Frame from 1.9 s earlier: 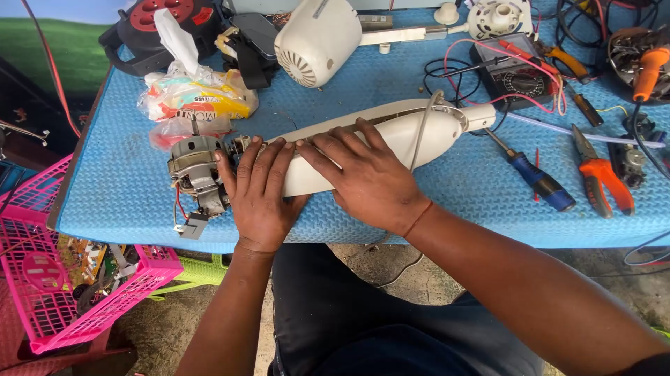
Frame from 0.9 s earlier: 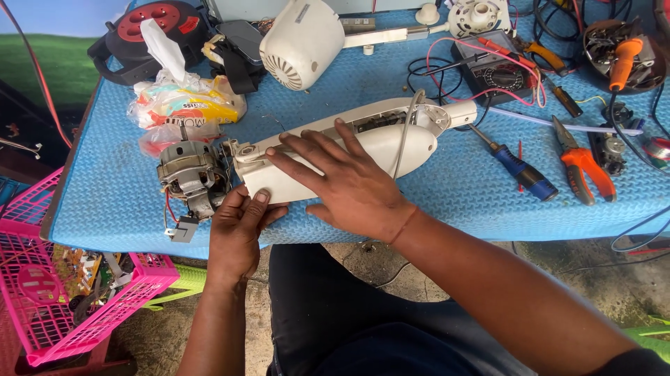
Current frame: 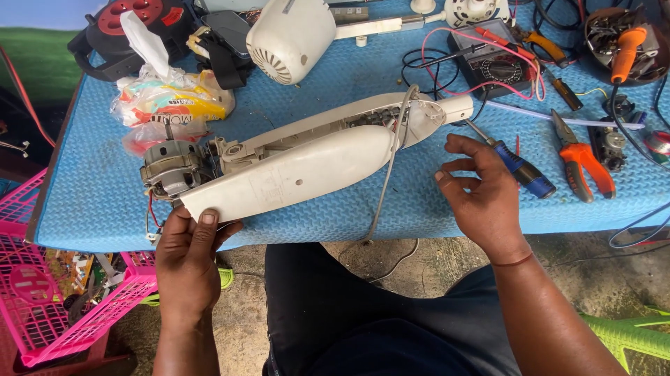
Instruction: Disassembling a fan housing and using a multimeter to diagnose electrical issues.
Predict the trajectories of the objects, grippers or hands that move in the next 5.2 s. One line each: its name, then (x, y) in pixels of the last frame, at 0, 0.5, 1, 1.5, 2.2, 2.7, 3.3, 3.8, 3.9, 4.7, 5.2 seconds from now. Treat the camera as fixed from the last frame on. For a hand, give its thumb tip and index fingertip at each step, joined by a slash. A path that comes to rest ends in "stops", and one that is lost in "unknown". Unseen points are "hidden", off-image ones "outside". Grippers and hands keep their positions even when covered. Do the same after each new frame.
white plastic housing cover: (293, 175) (274, 178) (266, 184) (274, 185) (311, 184) (319, 189) (322, 189) (311, 192) (310, 194) (283, 242) (408, 243)
white fan housing with motor: (330, 125) (330, 125) (319, 125) (316, 127) (325, 128) stops
left hand: (207, 216)/(210, 203) (184, 220)/(183, 219) (175, 230)/(177, 222) (188, 228)/(188, 215) (231, 211)/(230, 206) (269, 221)/(245, 197) (278, 233)/(250, 204) (263, 237)/(234, 218) (262, 241)/(234, 221) (143, 290)/(175, 269) (251, 255)/(288, 227)
right hand: (442, 175)/(450, 141) (428, 162)/(452, 105) (426, 139)/(434, 88) (424, 132)/(434, 75) (414, 168)/(412, 146) (408, 171)/(410, 157) (411, 171)/(411, 158) (415, 170)/(419, 148) (414, 170)/(417, 149) (431, 187)/(437, 145) (522, 257)/(511, 234)

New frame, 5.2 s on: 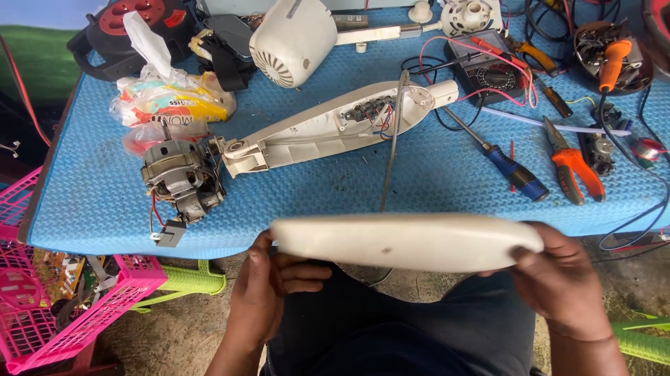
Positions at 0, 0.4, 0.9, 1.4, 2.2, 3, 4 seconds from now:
white plastic housing cover: (406, 242) (552, 77) (494, 33) (444, 16) (414, 32) stops
red multimeter probe: (489, 46) (489, 46) (489, 46) (489, 46) (489, 46) outside (453, 197)
left hand: (252, 252)/(287, 226) (327, 202)/(325, 202) (322, 200)/(321, 206) (321, 208)/(320, 210) (323, 204)/(322, 206) (320, 208)/(319, 211) (366, 152)/(364, 128)
right hand: (515, 256)/(505, 234) (650, 128)/(642, 113) (574, 51)/(564, 56) outside/(530, 2) (501, 18)/outside outside (455, 201)/(442, 193)

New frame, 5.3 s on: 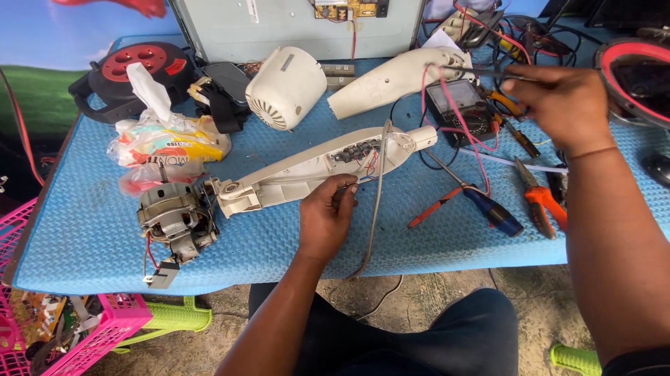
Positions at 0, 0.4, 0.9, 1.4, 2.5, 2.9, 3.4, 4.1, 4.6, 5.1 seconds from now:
black multimeter probe: (492, 73) (571, 79) (627, 125) (600, 124) (516, 219) (481, 220) (428, 195) outside outside outside
left hand: (351, 189)/(354, 180) (352, 189)/(356, 178) (352, 188)/(356, 179) (351, 186)/(346, 164) (475, 233)/(476, 215) (476, 225)/(477, 213) (392, 177)/(405, 181) (634, 95)/(646, 94) outside (639, 1)/(666, 4)
right hand: (505, 82)/(509, 67) (602, 92)/(604, 82) (652, 113)/(632, 102) (620, 122)/(618, 116) (529, 223)/(546, 185) (510, 243)/(566, 181) (517, 242)/(521, 232) (518, 231)/(516, 218) (495, 228)/(491, 223) (494, 234)/(491, 230)

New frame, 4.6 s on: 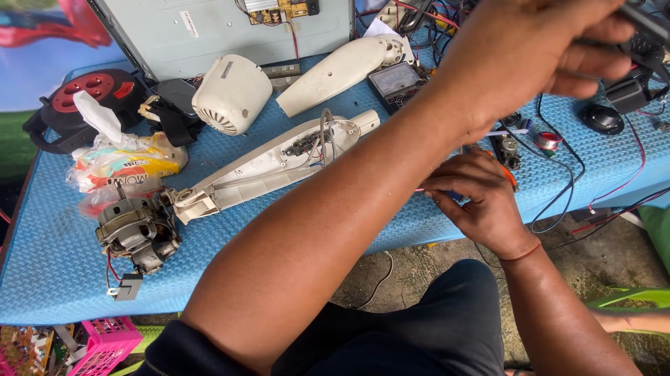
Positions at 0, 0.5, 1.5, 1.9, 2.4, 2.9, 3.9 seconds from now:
black multimeter probe: (644, 23) (552, 98) (448, 183) (477, 174) (443, 192) (430, 214) (409, 255)
left hand: outside/(631, 11) outside (448, 173)/(444, 178) (382, 233)/(393, 214) (394, 220)/(405, 212) (422, 197)/(427, 169) (399, 273)/(421, 243)
right hand: (427, 191)/(422, 186) (435, 198)/(430, 195) (453, 215)/(449, 187) (464, 204)/(465, 193) (433, 204)/(438, 194) (427, 224)/(431, 204) (496, 149)/(501, 149)

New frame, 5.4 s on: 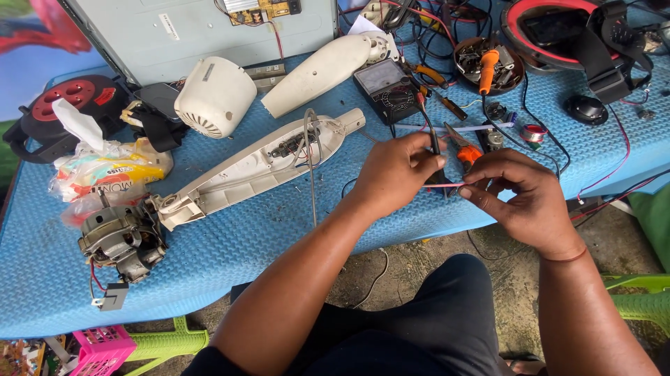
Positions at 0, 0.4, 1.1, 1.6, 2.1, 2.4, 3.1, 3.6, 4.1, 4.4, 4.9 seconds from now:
red multimeter probe: (392, 183) (392, 183) (392, 183) (392, 183) (392, 183) (392, 183) (392, 183) (392, 183) (411, 161) (438, 157) (417, 159)
black multimeter probe: (435, 149) (429, 177) (311, 244) (186, 277) (164, 280) (179, 297) (204, 294) (203, 291) (200, 295) (236, 302) (331, 289)
left hand: (442, 159)/(443, 153) (448, 197)/(446, 147) (313, 255)/(343, 228) (206, 276)/(229, 254) (175, 278)/(201, 265) (202, 302)/(225, 275) (226, 293)/(227, 266) (221, 293)/(209, 272) (218, 299)/(205, 276) (249, 309)/(246, 287) (338, 292)/(337, 264)
right hand: (462, 194)/(465, 182) (459, 166)/(465, 158) (487, 107)/(494, 105) (517, 93)/(525, 77) (552, 101)/(541, 80) (524, 116)/(508, 96) (563, 131)/(574, 105) (441, 178)/(442, 158) (441, 159)/(436, 149) (461, 148)/(458, 131) (364, 327)/(356, 241)

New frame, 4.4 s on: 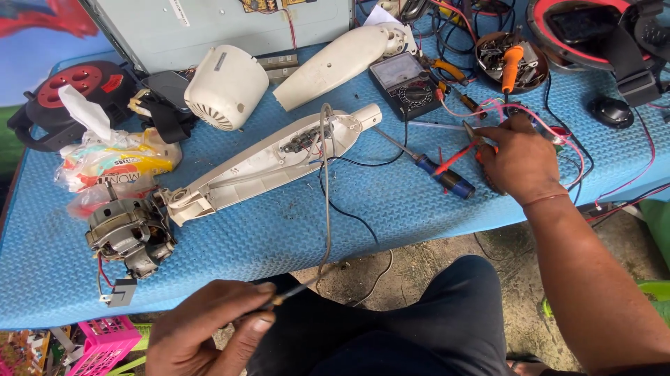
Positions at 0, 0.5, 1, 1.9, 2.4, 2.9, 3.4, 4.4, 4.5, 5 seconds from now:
red multimeter probe: (456, 158) (436, 159) stops
black multimeter probe: (256, 308) (350, 295) (382, 295) (436, 196) (352, 159) stops
left hand: (269, 316)/(266, 292) (359, 299)/(359, 270) (382, 306)/(388, 286) (302, 177)/(303, 165) (293, 177)/(294, 165) (295, 175)/(300, 164) (296, 174)/(301, 166) (301, 177)/(305, 166) stops
right hand: (481, 149)/(478, 131) (384, 335)/(374, 243) (398, 304)/(385, 298) (431, 203)/(426, 188) (350, 156)/(347, 155) (348, 159)/(345, 159) stops

